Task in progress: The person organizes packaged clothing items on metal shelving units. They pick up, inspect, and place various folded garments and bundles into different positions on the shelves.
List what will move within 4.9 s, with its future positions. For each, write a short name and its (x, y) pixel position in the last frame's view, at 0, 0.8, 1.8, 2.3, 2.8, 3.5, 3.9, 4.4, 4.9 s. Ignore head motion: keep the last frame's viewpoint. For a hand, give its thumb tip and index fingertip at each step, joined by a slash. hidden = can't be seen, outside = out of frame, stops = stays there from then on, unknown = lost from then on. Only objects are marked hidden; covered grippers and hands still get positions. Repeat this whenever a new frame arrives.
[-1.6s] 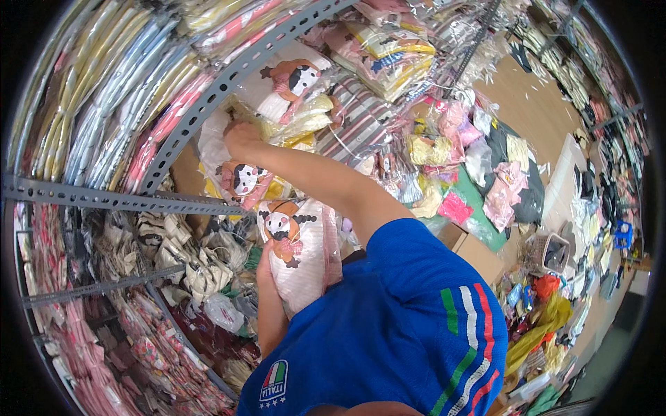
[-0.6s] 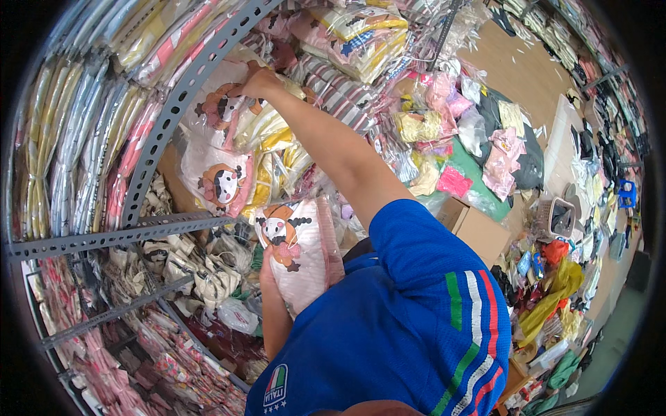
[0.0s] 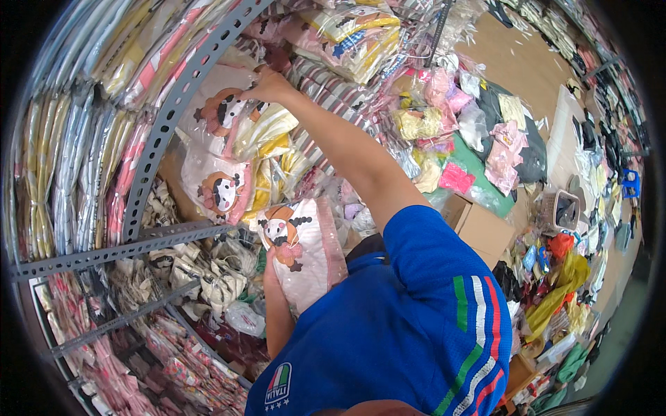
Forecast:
bagged pink cartoon-girl garments: (301, 252) (302, 243) (305, 243) (315, 240) (305, 223) (330, 186) (368, 107) (303, 52) (300, 52)
left hand: (270, 248)/(287, 246) (270, 239)/(285, 239) (272, 236)/(287, 237) (281, 232)/(297, 228) (280, 206)/(283, 198) (307, 197)/(298, 178) (381, 103)/(352, 59) (301, 126)/(293, 119) (271, 108)/(259, 94)
right hand: (240, 98)/(263, 71) (327, 128)/(345, 116) (321, 139)/(334, 125) (327, 88)/(350, 80) (313, 91)/(306, 77) (366, 83)/(341, 98) (406, 130)/(416, 104) (320, 63)/(323, 63) (312, 58)/(307, 60)

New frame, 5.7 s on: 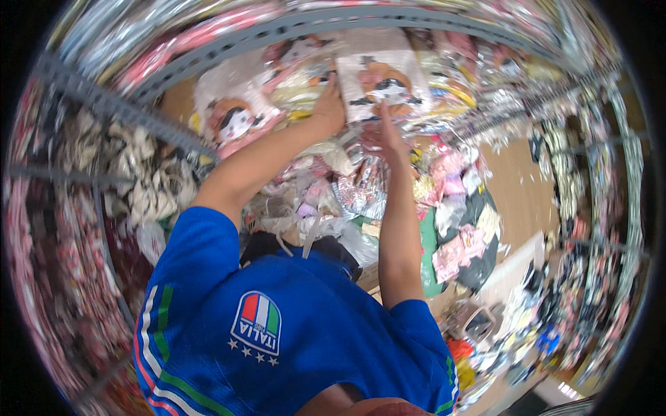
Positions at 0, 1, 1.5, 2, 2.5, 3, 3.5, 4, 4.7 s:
bagged pink cartoon-girl garments: (382, 79) (377, 87) (377, 87) (377, 87) (377, 87) (377, 87) (378, 87) (373, 94) (386, 143)
bagged pink cartoon-girl shirt: (302, 50) (292, 60) (305, 58) (232, 102) (243, 88) (232, 85) (227, 90) stops
left hand: (343, 121)/(351, 93) (184, 129)/(185, 128) (221, 105)/(221, 99) (194, 92)/(214, 96) (211, 83)/(225, 90) (209, 89)/(220, 93) (179, 85)/(187, 88) (224, 209)/(220, 207) (359, 176)/(363, 164)
right hand: (384, 104)/(366, 129) (344, 4)/(340, 10) (365, 22)/(365, 14) (271, 84)/(283, 87) (312, 80)/(305, 65) (296, 112)/(295, 99) (371, 105)/(379, 100) (401, 121)/(408, 119) (414, 179)/(417, 162)

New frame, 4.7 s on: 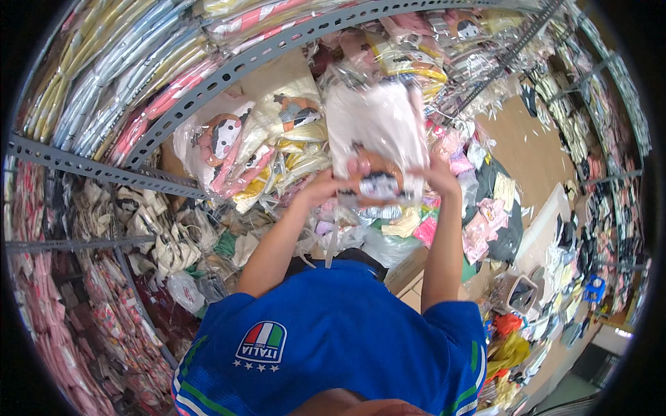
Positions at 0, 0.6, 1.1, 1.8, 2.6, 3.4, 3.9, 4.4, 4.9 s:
bagged pink cartoon-girl garments: (376, 144) (403, 213) (427, 213) (431, 236) (430, 214) (336, 94) (353, 89) (354, 88) (341, 89)
left hand: (355, 182)/(357, 169) (391, 198)/(391, 197) (347, 134)/(337, 143) (327, 115)/(317, 114) (332, 88)/(329, 86) (319, 97)/(318, 89) (312, 94)/(310, 87) (308, 85)/(303, 81) (308, 87)/(299, 83)
right hand: (408, 170)/(408, 153) (426, 237)/(424, 216) (448, 232)/(448, 214) (449, 251)/(451, 232) (463, 236)/(460, 210) (350, 79)/(353, 74) (295, 92)/(295, 77) (311, 81)/(307, 64) (315, 94)/(313, 72)

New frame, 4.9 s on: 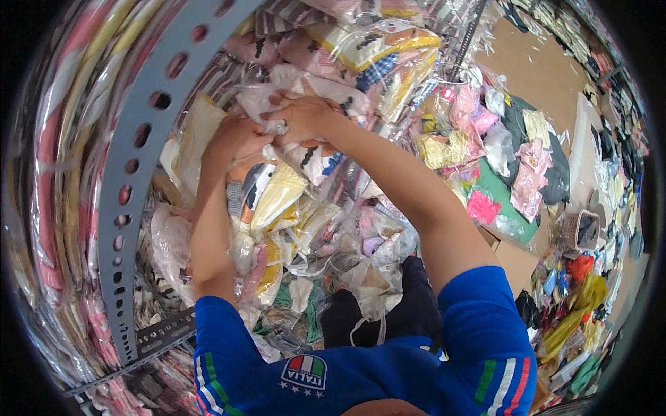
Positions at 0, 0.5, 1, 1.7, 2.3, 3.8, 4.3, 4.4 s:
bagged pink cartoon-girl shirt: (172, 244) (172, 244) (172, 244) (172, 244) (172, 244) (179, 254) (215, 246) (219, 244)
left hand: (267, 139)/(257, 138) (258, 91)/(257, 103) (263, 136)/(232, 126) (309, 342)/(300, 332) (262, 377)/(264, 374) (175, 249)/(184, 227) (162, 229)/(176, 229) (160, 227)/(173, 227)
right hand: (279, 144)/(265, 117) (308, 134)/(302, 113) (411, 225)/(411, 217) (252, 257)/(250, 243) (126, 344)/(128, 294) (179, 364)/(191, 338) (205, 290)/(225, 287) (206, 287)/(227, 284)

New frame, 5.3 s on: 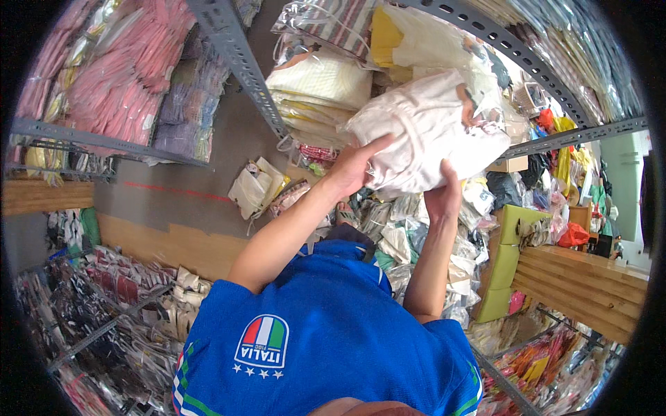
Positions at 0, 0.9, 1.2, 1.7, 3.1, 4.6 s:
bagged pink cartoon-girl shirt: (429, 133) (314, 72) (299, 116) stops
bagged pink cartoon-girl shirt: hidden hidden hidden hidden (443, 126) (476, 93)
bagged cream cartoon-girl shirt: hidden (454, 124) (453, 115) (457, 115) (318, 54) (302, 63)
left hand: (380, 135)/(388, 128) (225, 83)/(229, 86) (263, 69)/(262, 66) (224, 109)/(219, 110) (254, 172)/(254, 170) (252, 234)/(251, 235)
right hand: (448, 162)/(444, 146) (299, 78)/(291, 85) (431, 143)/(435, 153) (477, 138)/(468, 138) (314, 41)/(338, 26) (480, 122)/(485, 119)

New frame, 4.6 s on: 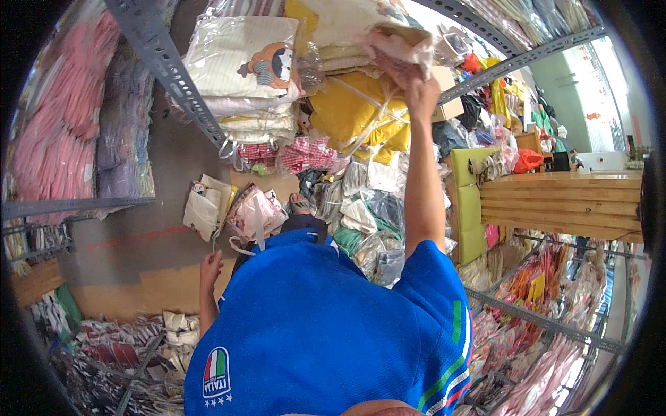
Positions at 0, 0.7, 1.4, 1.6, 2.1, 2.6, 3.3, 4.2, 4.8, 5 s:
bagged pink cartoon-girl shirt: (399, 50) (271, 117) (284, 132) (287, 135) (237, 175) (226, 184) (291, 159) (369, 80) (356, 87) (367, 77)
left hand: (221, 251)/(220, 253) (289, 143)/(287, 129) (244, 131)/(252, 119) (242, 131)/(254, 116) (237, 142)/(259, 128) (226, 137)/(259, 115) (276, 128)/(261, 125) (226, 239)/(218, 230) (223, 272)/(219, 273) (227, 284)/(228, 287)
right hand: (408, 75)/(413, 71) (272, 159)/(279, 118) (335, 123)/(327, 113) (338, 125)/(331, 115) (267, 188)/(264, 152) (289, 164)/(287, 150) (285, 188)/(308, 159) (404, 84)/(397, 82) (394, 79)/(418, 75) (389, 73)/(407, 63)

